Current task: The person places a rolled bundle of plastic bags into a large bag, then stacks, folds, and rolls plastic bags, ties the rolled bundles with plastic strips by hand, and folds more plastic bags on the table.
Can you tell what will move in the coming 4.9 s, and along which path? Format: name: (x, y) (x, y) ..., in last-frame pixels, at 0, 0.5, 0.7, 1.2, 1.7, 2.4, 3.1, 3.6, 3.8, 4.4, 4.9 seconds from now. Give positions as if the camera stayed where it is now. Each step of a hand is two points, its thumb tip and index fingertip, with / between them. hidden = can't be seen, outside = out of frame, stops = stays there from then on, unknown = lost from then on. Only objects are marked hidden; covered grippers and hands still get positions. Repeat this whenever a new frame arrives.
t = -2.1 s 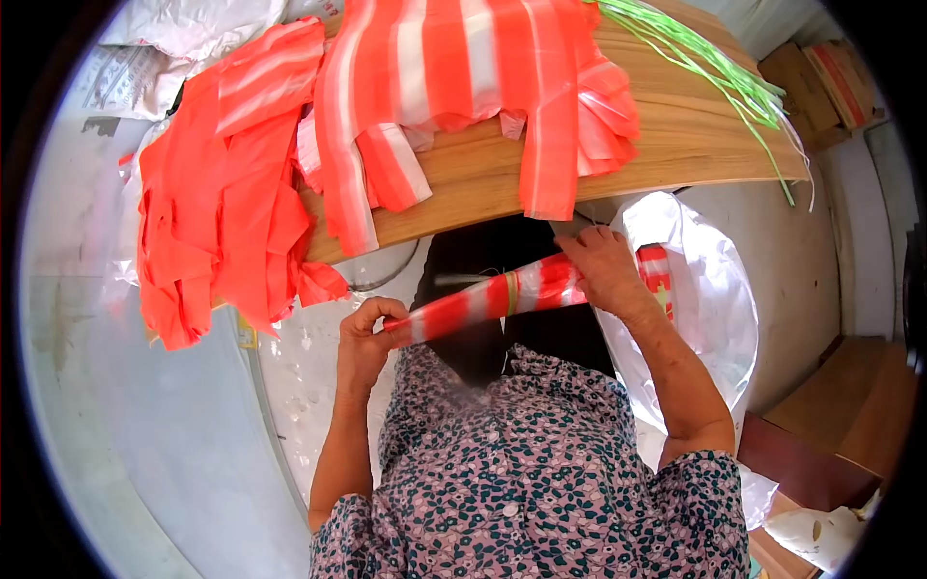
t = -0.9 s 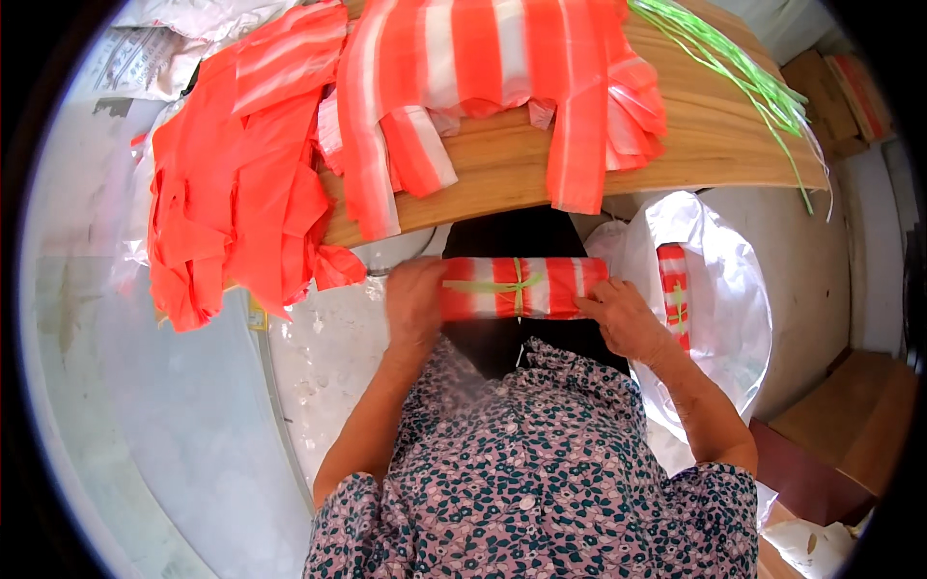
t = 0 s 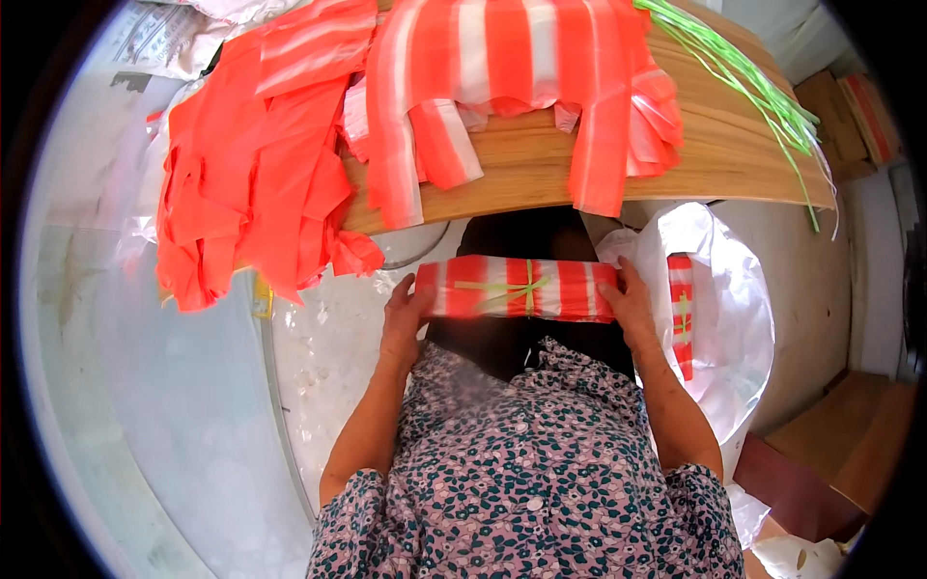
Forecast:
rolled red-and-white bag bundle with green tie: (517, 288) (521, 290) (513, 299) (619, 301) (693, 318) (667, 326) stops
left hand: (425, 286)/(418, 277) (443, 319)/(434, 295) (443, 341)/(435, 319) (457, 281)/(444, 244) (454, 134)/(443, 101) (454, 144)/(447, 124) (451, 141)/(444, 124) (451, 142)/(446, 125) stops
right hand: (601, 286)/(618, 254) (602, 285)/(612, 245) (547, 309)/(533, 258) (607, 316)/(614, 298) (688, 338)/(693, 327) (666, 340)/(674, 324) (648, 356)/(655, 344) (643, 374)/(662, 368) (647, 373)/(676, 369) (667, 376)/(679, 372) (662, 358)/(678, 339)

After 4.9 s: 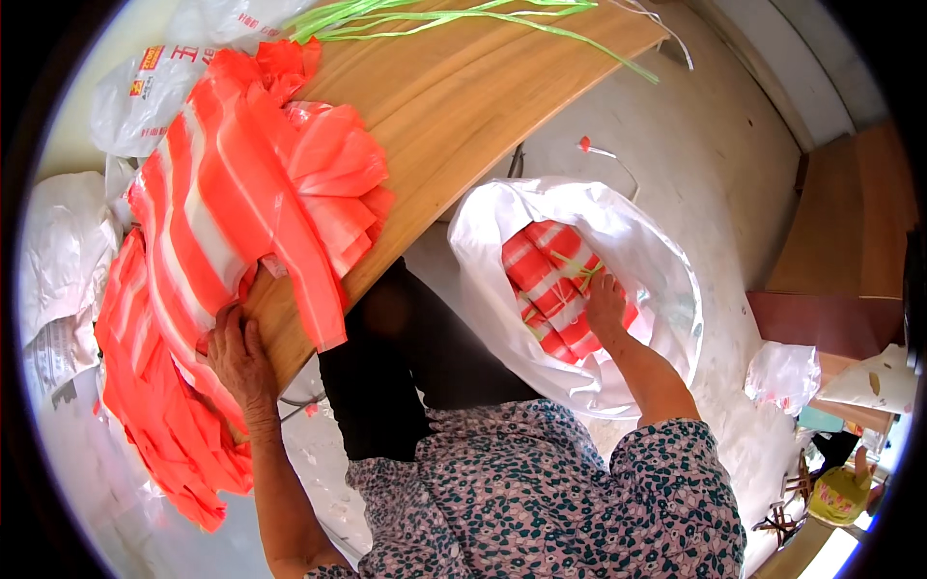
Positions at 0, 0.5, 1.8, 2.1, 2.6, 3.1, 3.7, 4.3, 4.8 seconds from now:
rolled red-and-white bag bundle with green tie: (582, 271) (582, 260) hidden hidden (576, 240) stops
red-and-white striped plastic bag: (213, 200) (213, 200) (201, 204) (207, 196) (204, 202) (182, 223) stops
left hand: (247, 322)/(236, 310) (259, 324)/(242, 312) (201, 284)/(178, 276) (195, 271)/(178, 265) (195, 276)/(180, 272) (202, 304)/(216, 294) (210, 289)/(223, 277) (192, 283)/(207, 268) (209, 305)/(221, 293)
right hand: (596, 299)/(599, 271) (577, 289)/(573, 263) (250, 228)/(225, 191) (249, 191)/(234, 159) (253, 270)/(254, 253) (232, 277)/(245, 297) (249, 284)/(211, 277) (234, 292)/(230, 274) (225, 274)/(226, 265)

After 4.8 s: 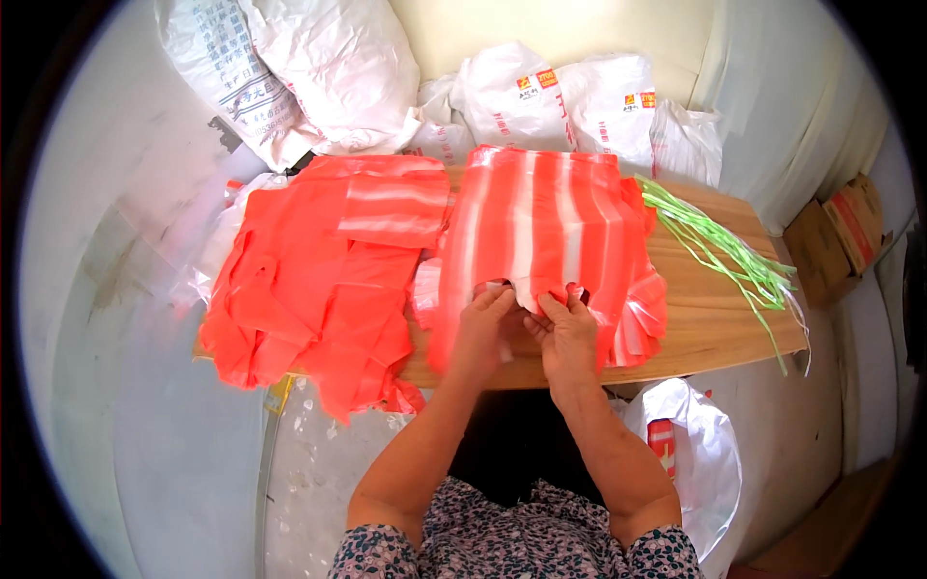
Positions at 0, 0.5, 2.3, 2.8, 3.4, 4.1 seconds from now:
red-and-white striped plastic bag: (539, 229) (531, 243) (583, 242) (520, 314) (492, 324) (596, 255)
left hand: (507, 288)/(517, 292) (473, 314)/(465, 294) (566, 113)/(574, 102) (559, 157)/(524, 182) (526, 176)/(521, 177) (500, 232)/(433, 157)
right hand: (549, 290)/(548, 285) (601, 248)/(601, 237) (655, 43)/(668, 84) (634, 125)/(619, 101) (601, 97)/(606, 154) (664, 61)/(652, 104)

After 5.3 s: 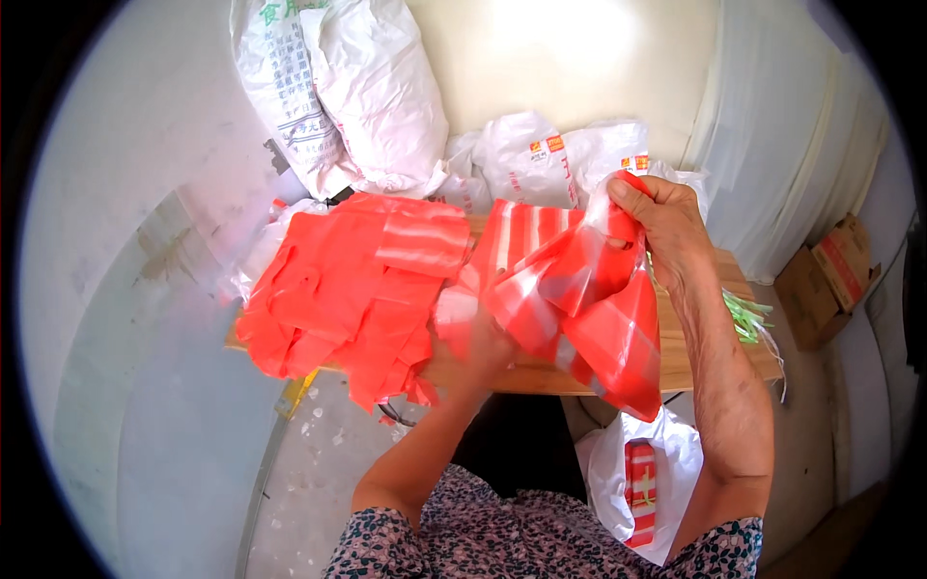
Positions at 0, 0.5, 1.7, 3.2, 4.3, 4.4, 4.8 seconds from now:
red-and-white striped plastic bag: (579, 301) (568, 318) (558, 278) (465, 291) (442, 290) (435, 307) (410, 342)
left hand: (532, 329)/(514, 291) (518, 294)/(472, 239) (541, 369)/(531, 343) (423, 308)/(440, 309) (364, 191)/(370, 220) (366, 187)/(370, 212) (368, 188)/(377, 203)
right hand: (611, 181)/(605, 192) (619, 206)/(613, 217) (604, 146)/(603, 162) (544, 162)/(540, 146) (568, 185)/(555, 185) (561, 202)/(550, 202) (540, 316)/(529, 313)

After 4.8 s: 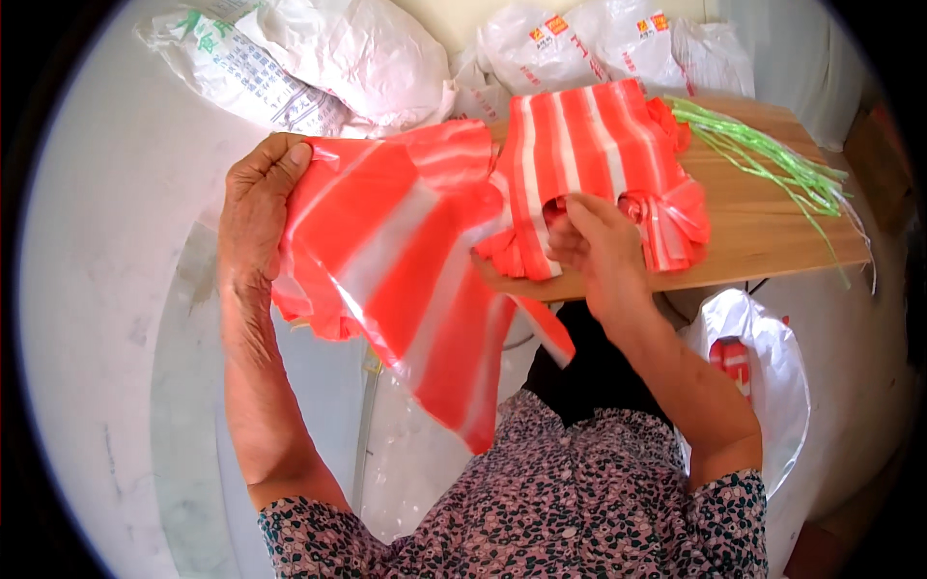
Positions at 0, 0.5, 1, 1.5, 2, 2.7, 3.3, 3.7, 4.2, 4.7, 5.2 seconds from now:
red-and-white striped plastic bag: (406, 275) (419, 287) (464, 290) (505, 317) (561, 331) (582, 344) (584, 327) (583, 341) (594, 325) (567, 342) (371, 126)
left hand: (305, 143)/(321, 152) (307, 171)/(324, 177) (336, 228)/(348, 233) (387, 287)/(392, 276) (453, 321)/(463, 313) (482, 349)/(485, 336) (493, 357)/(490, 322) (495, 364)/(490, 330) (494, 335)/(489, 323) (455, 325)/(457, 318) (290, 194)/(291, 190)
right hand: (567, 208)/(558, 207) (512, 337)/(484, 348) (570, 326)/(570, 300) (621, 328)/(624, 301) (684, 333)/(689, 308) (706, 345)/(704, 328) (710, 338)/(710, 315) (701, 360)/(697, 322) (730, 321)/(722, 309) (710, 310)/(707, 300) (528, 83)/(511, 75)

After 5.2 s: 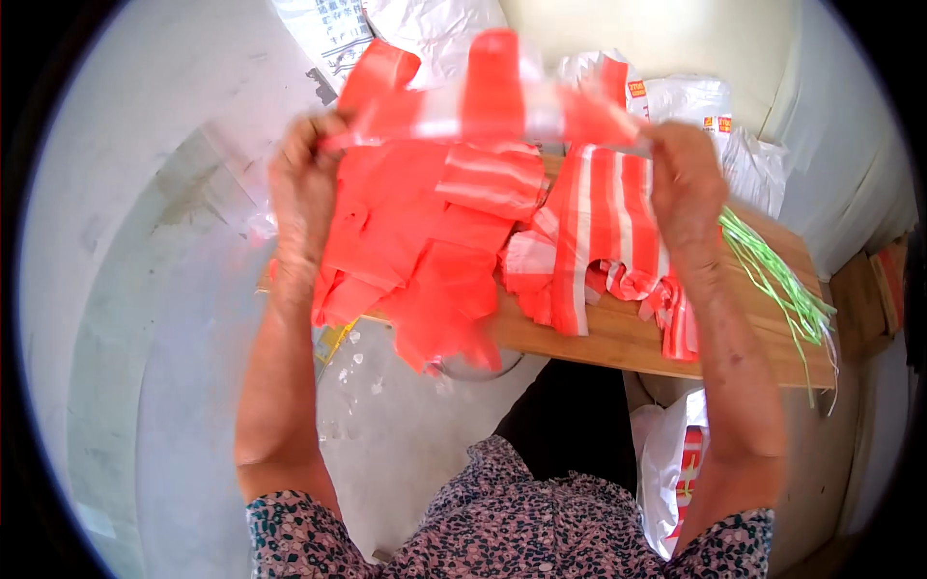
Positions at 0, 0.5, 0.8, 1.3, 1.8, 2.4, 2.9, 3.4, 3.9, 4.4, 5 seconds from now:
red-and-white striped plastic bag: (490, 110) (495, 244) (498, 243) (496, 244) (494, 245) (490, 243) (493, 240) (501, 237) (502, 245) (474, 247) (488, 242)
left hand: (341, 141)/(346, 137) (408, 300)/(410, 294) (493, 319)/(495, 287) (501, 327)/(495, 285) (502, 328)/(496, 283) (500, 317)/(479, 273) (487, 306)/(463, 268) (490, 305)/(457, 269) (491, 304)/(460, 269) (475, 301)/(447, 276) (459, 294)/(442, 283)
right hand: (660, 152)/(651, 138) (581, 299)/(579, 294) (579, 305)/(576, 294) (529, 314)/(530, 288) (508, 255)/(510, 216) (521, 244)/(517, 230) (431, 269)/(424, 260) (442, 232)/(456, 183) (436, 204)/(440, 194) (471, 225)/(456, 212) (515, 272)/(496, 262)

